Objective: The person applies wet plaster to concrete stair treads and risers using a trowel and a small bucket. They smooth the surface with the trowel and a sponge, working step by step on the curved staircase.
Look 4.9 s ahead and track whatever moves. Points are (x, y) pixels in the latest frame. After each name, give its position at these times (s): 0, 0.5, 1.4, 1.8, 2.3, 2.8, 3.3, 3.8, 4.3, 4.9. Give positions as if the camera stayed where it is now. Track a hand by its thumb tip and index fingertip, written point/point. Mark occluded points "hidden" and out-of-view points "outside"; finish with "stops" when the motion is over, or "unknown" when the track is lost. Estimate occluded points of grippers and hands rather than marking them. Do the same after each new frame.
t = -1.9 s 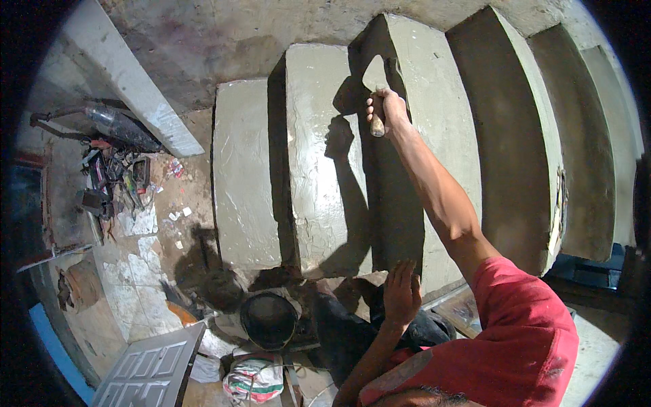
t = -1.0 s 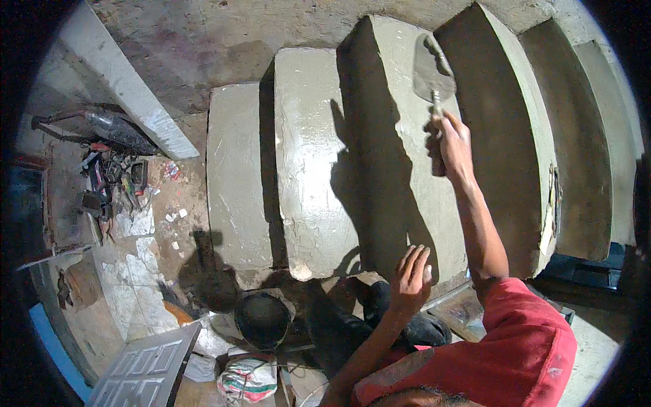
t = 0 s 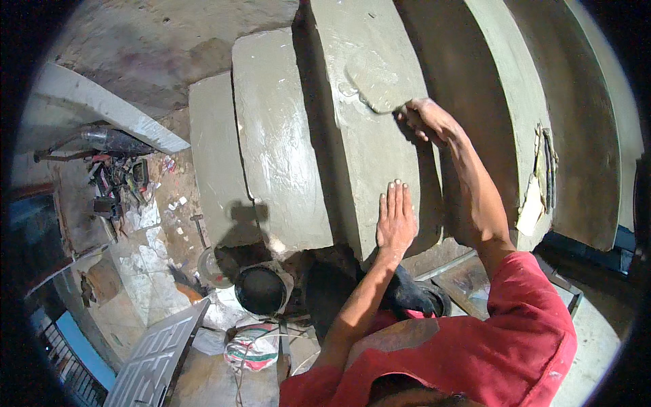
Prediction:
pointed steel trowel with wooden handle: (380, 97) (377, 160) (342, 171) (334, 167) (308, 2) (304, 50) (305, 22) (307, 28) (309, 40) (312, 58)
left hand: (412, 210)/(404, 186) (405, 222)/(402, 200) (411, 222)/(406, 206) (414, 237)/(414, 216) (413, 230)/(410, 203) (411, 232)/(412, 203) (416, 237)/(416, 214) (417, 237)/(415, 220) (419, 244)/(416, 222) (418, 254)/(411, 228)
right hand: (409, 106)/(405, 121) (413, 168)/(417, 176) (356, 192)/(368, 189) (347, 182)/(359, 188) (311, 1)/outside (305, 62)/(307, 66) (306, 34)/(305, 38) (309, 42)/(303, 47) (311, 60)/(307, 62) (312, 83)/(309, 81)

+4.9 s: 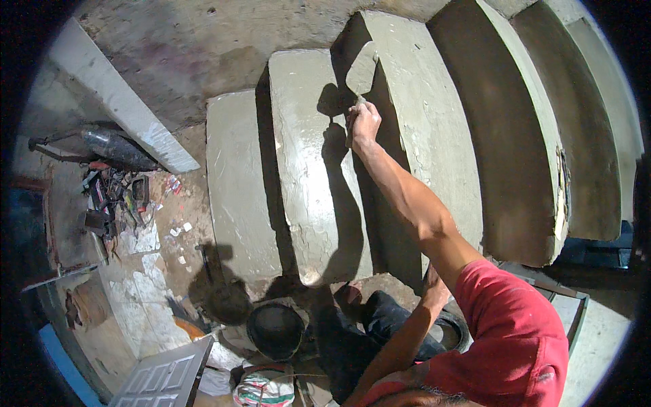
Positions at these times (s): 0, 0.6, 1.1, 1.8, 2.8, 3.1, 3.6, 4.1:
pointed steel trowel with wooden handle: (360, 81) (365, 110) (372, 138) (374, 174) (431, 155) (432, 147) (438, 133) (424, 140)
left hand: (466, 274)/(456, 251) (457, 258)/(457, 230) (457, 268)/(456, 245) (337, 152)/(343, 147) (442, 250)/(440, 227) (444, 236)/(442, 214) (448, 222)/(437, 196) (439, 239)/(431, 215)
right hand: (358, 107)/(354, 104) (362, 137)/(358, 133) (369, 170)/(367, 164) (372, 212)/(370, 203) (435, 209)/(443, 176) (444, 198)/(447, 176) (455, 145)/(452, 156) (442, 153)/(440, 152)

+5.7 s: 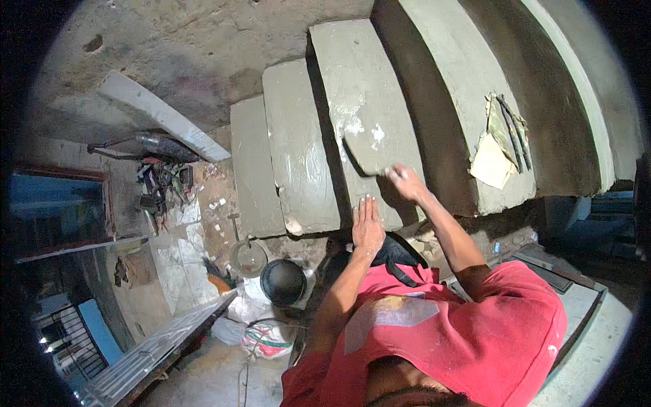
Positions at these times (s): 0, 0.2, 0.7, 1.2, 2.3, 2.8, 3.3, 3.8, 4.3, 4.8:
pointed steel trowel with wooden handle: (370, 161) (356, 83) (336, 35) (333, 37) (365, 145) (390, 203) (361, 171) (409, 159) (408, 170) (408, 170)
left hand: (380, 221)/(372, 198) (381, 204)/(371, 181) (376, 202)/(369, 183) (375, 203)/(371, 185) (378, 216)/(365, 194) (365, 229)/(352, 212) (348, 225)/(334, 215) (317, 292)/(313, 292) (282, 295)/(283, 298) (258, 267)/(256, 271)
right hand: (386, 175)/(392, 174) (368, 83)/(376, 88) (345, 33)/(355, 33) (342, 35)/(352, 35) (380, 145)/(389, 141) (406, 207)/(416, 202) (372, 195)/(383, 187) (410, 173)/(418, 169) (359, 258)/(358, 254) (331, 285)/(332, 283)

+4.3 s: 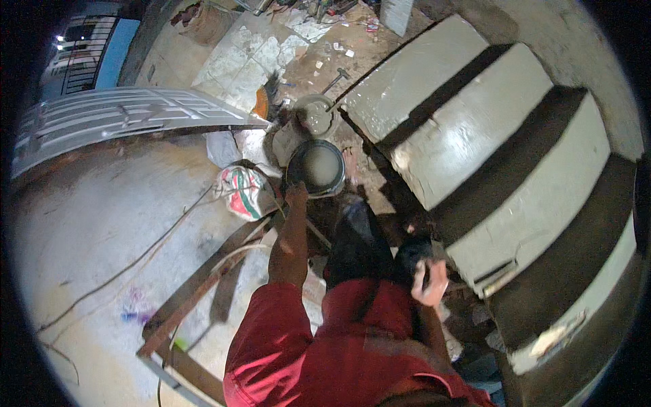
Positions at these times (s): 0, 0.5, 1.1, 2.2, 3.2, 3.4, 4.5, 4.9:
small flat red plaster scraper: hidden (297, 127) (310, 127) (304, 126) (538, 196) (535, 199) (536, 197) (509, 213)
left hand: (302, 180)/(298, 181) (307, 131)/(300, 132) (310, 126)/(307, 127) (303, 132)/(305, 131) (531, 188)/(536, 181) (528, 193)/(535, 188) (443, 251)/(466, 233) (449, 253)/(468, 233)
right hand: (423, 266)/(426, 261) (362, 237)/(364, 236) (353, 231)/(356, 230) (367, 196)/(375, 197) (490, 230)/(506, 228) (491, 231)/(505, 228) (531, 213)/(538, 206) (513, 232)/(517, 219)

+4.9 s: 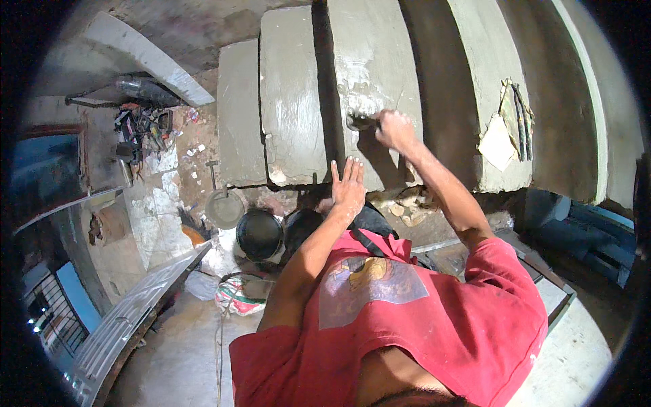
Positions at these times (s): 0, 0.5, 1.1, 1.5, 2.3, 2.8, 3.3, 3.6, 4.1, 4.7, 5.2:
small flat red plaster scraper: (363, 120) (366, 119) (359, 64) (357, 72) (368, 178) (363, 70) (369, 155) (359, 170) (347, 198) (359, 131) (369, 121)
left hand: (364, 189)/(360, 164) (360, 187)/(359, 164) (357, 188)/(358, 165) (357, 188)/(359, 165) (351, 211)/(353, 190) (349, 210)/(349, 185) (349, 203)/(334, 180) (337, 186)/(339, 181) (310, 182)/(327, 183) (311, 188)/(328, 185) (315, 179)/(327, 175)
right hand: (381, 125)/(374, 114) (384, 132)/(378, 119) (368, 65)/(366, 64) (371, 81)/(363, 71) (381, 188)/(373, 169) (375, 83)/(369, 72) (378, 173)/(375, 156) (362, 187)/(363, 169) (351, 214)/(351, 197) (373, 164)/(371, 142) (384, 133)/(379, 120)

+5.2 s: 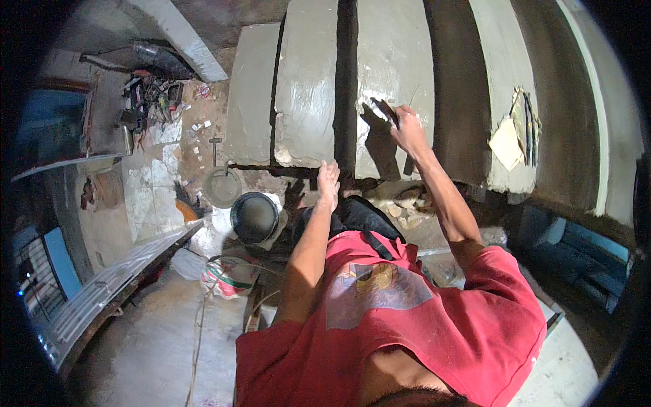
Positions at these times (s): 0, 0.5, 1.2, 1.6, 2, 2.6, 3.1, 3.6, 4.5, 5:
small flat red plaster scraper: (384, 110) (381, 71) (381, 107) outside outside (371, 30) (366, 104) (349, 142) (337, 11) outside
left hand: (322, 161)/(333, 161) (329, 161)/(337, 162) (330, 159)/(339, 158) (342, 151)/(346, 149) (351, 142)/(357, 140) (352, 151)/(359, 150) (343, 173)/(343, 159) (306, 171)/(312, 165) (310, 157)/(314, 152) (352, 157)/(360, 161)
right hand: (397, 123)/(393, 110) (394, 88)/(387, 69) (396, 123)/(393, 102) outside outside (366, 55)/(368, 50) (357, 137)/(362, 129) (337, 163)/(340, 158) (332, 23)/(334, 20) outside

